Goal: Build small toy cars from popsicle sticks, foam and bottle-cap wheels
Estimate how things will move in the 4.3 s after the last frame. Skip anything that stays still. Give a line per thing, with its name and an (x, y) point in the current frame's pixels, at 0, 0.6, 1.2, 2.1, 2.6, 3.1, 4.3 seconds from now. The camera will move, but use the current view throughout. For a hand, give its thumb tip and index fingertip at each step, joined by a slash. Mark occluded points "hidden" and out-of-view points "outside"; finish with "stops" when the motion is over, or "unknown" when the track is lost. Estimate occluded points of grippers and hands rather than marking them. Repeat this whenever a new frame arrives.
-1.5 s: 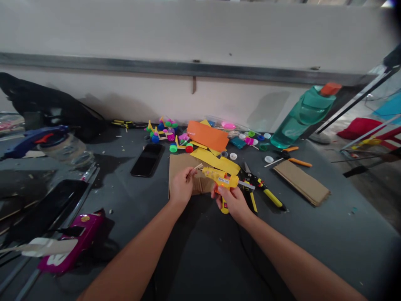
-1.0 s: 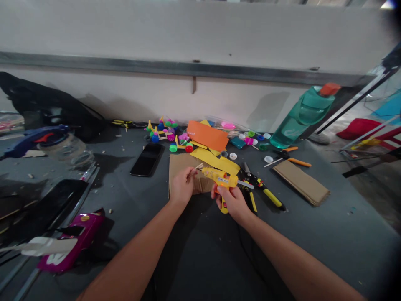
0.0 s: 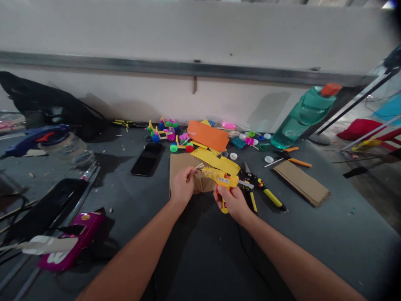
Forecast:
yellow hot glue gun: (225, 181) (226, 180) (227, 178) (226, 179) (243, 172) (330, 177) (309, 192)
small wooden stick pieces: (198, 167) (198, 167) (198, 167) (197, 167) (199, 167) (198, 167) (214, 182)
left hand: (194, 169)/(198, 174) (195, 169)/(198, 174) (194, 169)/(197, 174) (194, 168)/(197, 174) (195, 170)/(198, 176) (194, 169)/(197, 174) (209, 181)/(209, 191)
right hand: (217, 186)/(216, 194) (218, 184)/(218, 194) (221, 183)/(220, 195) (219, 184)/(218, 194) (240, 175)/(232, 176) (315, 178)/(322, 184) (220, 187)/(215, 179)

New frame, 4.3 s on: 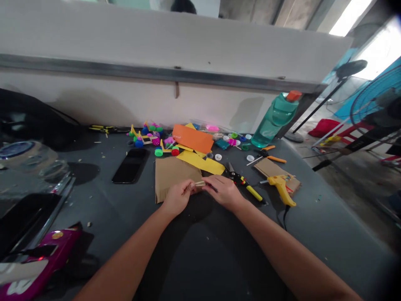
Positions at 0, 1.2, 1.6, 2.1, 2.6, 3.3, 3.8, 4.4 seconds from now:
left hand: (194, 184)/(195, 193) (195, 185)/(195, 195) (195, 184)/(195, 194) (194, 181)/(195, 190) (196, 184)/(195, 191) (195, 186)/(198, 180) stops

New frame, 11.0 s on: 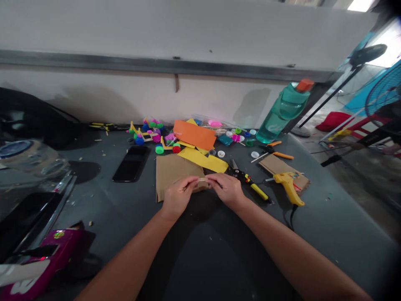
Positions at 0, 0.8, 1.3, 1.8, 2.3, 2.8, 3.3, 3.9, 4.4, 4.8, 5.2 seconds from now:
left hand: (196, 182)/(198, 179) (199, 181)/(199, 179) (200, 182)/(200, 183) (199, 182)/(200, 185) (199, 184)/(200, 188) (200, 185)/(199, 190) (199, 182)/(199, 186) stops
right hand: (209, 181)/(204, 178) (209, 180)/(204, 176) (208, 176)/(206, 176) (207, 181)/(205, 179) (205, 184)/(205, 183) (205, 182)/(205, 182) (208, 178)/(206, 178) (211, 175)/(209, 176) (213, 172)/(213, 180) (213, 172)/(216, 187) (205, 184)/(204, 172)

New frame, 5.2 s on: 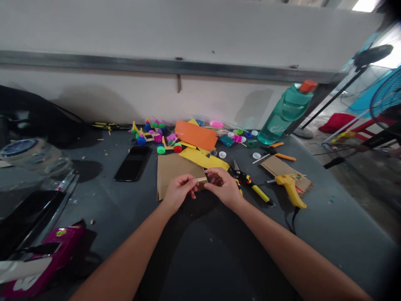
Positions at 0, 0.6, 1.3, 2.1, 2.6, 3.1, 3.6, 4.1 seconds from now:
left hand: (198, 180)/(197, 185) (197, 178)/(195, 187) (200, 182)/(200, 186) (199, 180)/(200, 186) (201, 182)/(199, 189) (202, 182)/(200, 189) (198, 179)/(197, 185) (189, 173)/(190, 186)
right hand: (206, 184)/(205, 172) (210, 179)/(209, 177) (208, 181)/(206, 181) (207, 183)/(205, 181) (206, 185)/(204, 185) (206, 184)/(204, 186) (206, 185)/(204, 174) (206, 179)/(206, 181)

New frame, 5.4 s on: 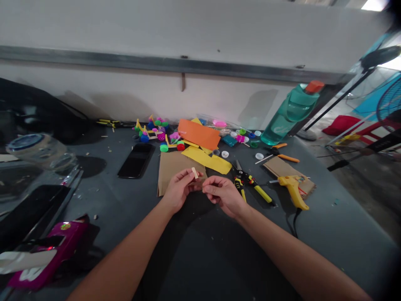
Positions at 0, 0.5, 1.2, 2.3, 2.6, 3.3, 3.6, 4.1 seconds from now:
yellow hot glue gun: (292, 186) (292, 186) (292, 186) (290, 183) (279, 186) (235, 196) stops
small wooden stick pieces: (195, 172) (198, 185) (204, 180) (201, 177) (201, 177) stops
left hand: (195, 173)/(198, 174) (198, 185)/(198, 191) (199, 178)/(201, 182) (198, 181)/(198, 180) (198, 181)/(199, 180) (199, 182)/(200, 182) stops
right hand: (204, 188)/(205, 186) (209, 180)/(214, 188) (209, 181)/(207, 179) (287, 188)/(294, 187) unknown

